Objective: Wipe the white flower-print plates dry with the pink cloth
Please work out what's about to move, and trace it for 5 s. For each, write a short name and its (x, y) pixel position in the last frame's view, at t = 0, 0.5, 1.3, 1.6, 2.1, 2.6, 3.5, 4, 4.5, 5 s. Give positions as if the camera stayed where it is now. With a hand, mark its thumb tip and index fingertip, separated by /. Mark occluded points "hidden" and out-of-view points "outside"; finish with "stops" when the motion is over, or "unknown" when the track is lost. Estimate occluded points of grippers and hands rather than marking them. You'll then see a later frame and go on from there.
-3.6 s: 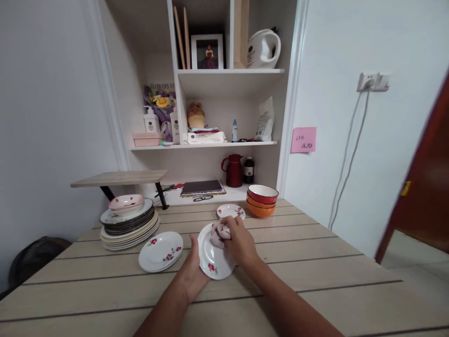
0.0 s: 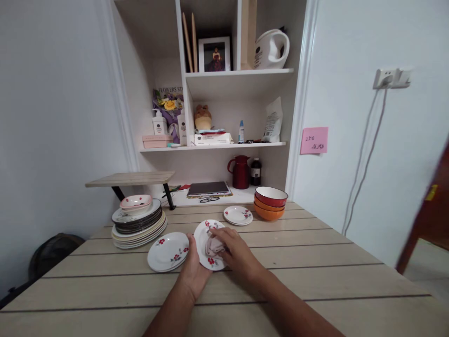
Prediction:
white plate with red flowers: (211, 245) (211, 243) (218, 249) (214, 245) (213, 244) (213, 243) (226, 257) (220, 250) (211, 242) (223, 250)
pink cloth: (214, 244) (216, 238) (221, 235) (223, 237) (217, 248) (221, 238) (221, 234) (212, 249) (217, 244) (224, 234)
left hand: (196, 233)/(213, 227) (194, 232)/(215, 227) (204, 235)/(221, 229) (197, 234)/(215, 227) (195, 233)/(215, 228) (195, 234)/(212, 225) (210, 237)/(232, 236) (201, 235)/(223, 233) (191, 231)/(212, 224) (208, 236)/(224, 231)
right hand: (224, 253)/(210, 232) (227, 246)/(215, 235) (228, 241)/(220, 230) (231, 244)/(224, 235) (227, 257)/(215, 249) (229, 245)/(221, 234) (231, 244)/(220, 235) (223, 262)/(204, 252) (225, 255)/(212, 245) (230, 244)/(222, 232)

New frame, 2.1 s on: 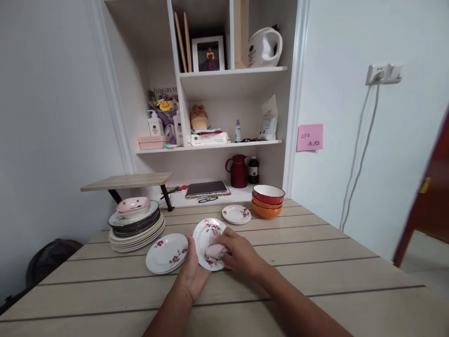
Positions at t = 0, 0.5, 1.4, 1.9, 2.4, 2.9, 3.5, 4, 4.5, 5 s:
white plate with red flowers: (211, 244) (212, 243) (225, 257) (218, 250) (209, 243) (222, 250) (221, 254) (215, 246) (220, 251) (220, 253)
pink cloth: (215, 248) (220, 238) (220, 234) (211, 250) (215, 244) (222, 234) (213, 246) (220, 246) (226, 236) (212, 244)
left hand: (193, 234)/(213, 228) (193, 235)/(210, 225) (208, 237)/(230, 236) (199, 235)/(221, 233) (189, 232)/(210, 224) (207, 236)/(222, 231) (205, 237)/(224, 234) (199, 234)/(217, 228) (206, 236)/(222, 231) (205, 237)/(223, 233)
right hand: (226, 257)/(214, 249) (228, 245)/(220, 234) (229, 244)/(219, 235) (222, 262)/(203, 253) (224, 255)/(211, 246) (229, 244)/(220, 232) (221, 256)/(208, 247) (228, 259)/(215, 251) (232, 244)/(224, 236) (220, 257)/(208, 248)

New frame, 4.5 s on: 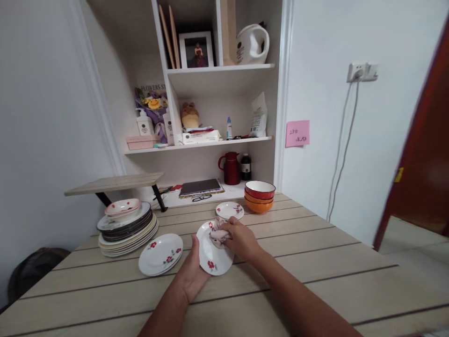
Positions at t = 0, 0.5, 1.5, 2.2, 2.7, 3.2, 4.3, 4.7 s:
white plate with red flowers: (215, 248) (214, 250) (218, 251) (205, 242) (202, 239) (219, 254) (208, 244) (202, 242)
pink cloth: (220, 233) (206, 242) (221, 224) (196, 247) (210, 232) (213, 231) (216, 232) (208, 252)
left hand: (200, 235)/(216, 228) (199, 235)/(217, 231) (200, 236)/(218, 232) (187, 234)/(203, 230) (180, 232)/(199, 221) (203, 236)/(221, 232) (190, 233)/(206, 225) (184, 233)/(204, 225)
right hand: (226, 241)/(218, 233) (214, 254)/(202, 246) (228, 234)/(220, 224) (201, 266)/(191, 251) (222, 241)/(211, 235) (223, 241)/(210, 231) (223, 238)/(215, 230) (216, 260)/(205, 252)

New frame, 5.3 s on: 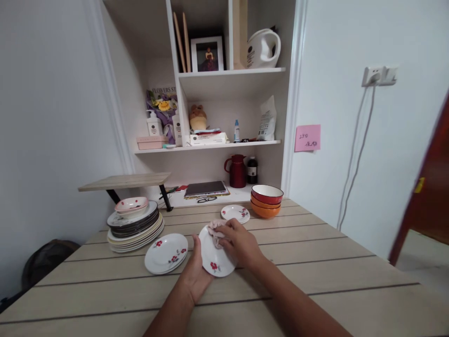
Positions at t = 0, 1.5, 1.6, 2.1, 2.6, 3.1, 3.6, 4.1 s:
white plate with red flowers: (217, 250) (206, 243) (206, 243) (214, 248) (211, 245) (208, 243) (216, 250) (205, 242)
pink cloth: (217, 233) (218, 236) (217, 241) (207, 251) (221, 238) (209, 258) (219, 236) (214, 254)
left hand: (202, 235)/(218, 230) (186, 233)/(205, 223) (186, 233)/(205, 223) (198, 234)/(218, 233) (194, 234)/(211, 227) (192, 233)/(214, 231) (201, 235)/(218, 231) (186, 234)/(207, 226)
right hand: (223, 242)/(216, 230) (221, 249)/(215, 235) (219, 252)/(214, 239) (214, 261)/(201, 249) (226, 247)/(218, 236) (213, 268)/(205, 261) (223, 244)/(217, 233) (217, 265)/(208, 251)

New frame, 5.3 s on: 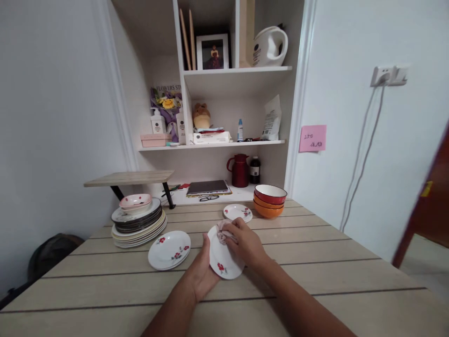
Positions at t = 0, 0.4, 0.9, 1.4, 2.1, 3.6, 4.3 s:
white plate with red flowers: (225, 253) (223, 253) (204, 240) (218, 246) (222, 252) (221, 249) (213, 244)
pink cloth: (224, 232) (214, 244) (216, 256) (227, 237) (215, 239) (218, 242) (224, 252)
left hand: (210, 233)/(228, 231) (203, 234)/(226, 233) (185, 231)/(204, 224) (205, 233)/(219, 227) (206, 234)/(224, 231) (210, 234)/(224, 230) (198, 231)/(217, 227)
right hand: (228, 240)/(223, 231) (221, 255)/(208, 247) (226, 266)/(211, 260) (232, 248)/(225, 234) (221, 246)/(211, 232) (222, 251)/(212, 236) (228, 264)/(219, 253)

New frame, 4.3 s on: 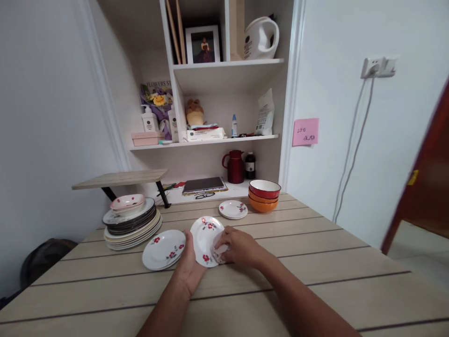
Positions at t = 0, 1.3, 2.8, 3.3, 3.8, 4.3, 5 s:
white plate with red flowers: (208, 242) (211, 244) (219, 253) (204, 241) (204, 238) (218, 247) (213, 247)
pink cloth: (220, 249) (212, 244) (210, 240) (206, 261) (218, 236) (221, 233) (210, 254)
left hand: (193, 230)/(212, 224) (197, 231)/(215, 225) (200, 232)/(222, 230) (188, 231)/(208, 229) (185, 229)/(203, 221) (205, 232)/(221, 228) (196, 230)/(219, 229)
right hand: (223, 260)/(214, 250) (220, 254)/(207, 244) (216, 252)/(201, 237) (215, 271)/(198, 263) (223, 245)/(212, 233) (227, 240)/(218, 230) (217, 262)/(201, 255)

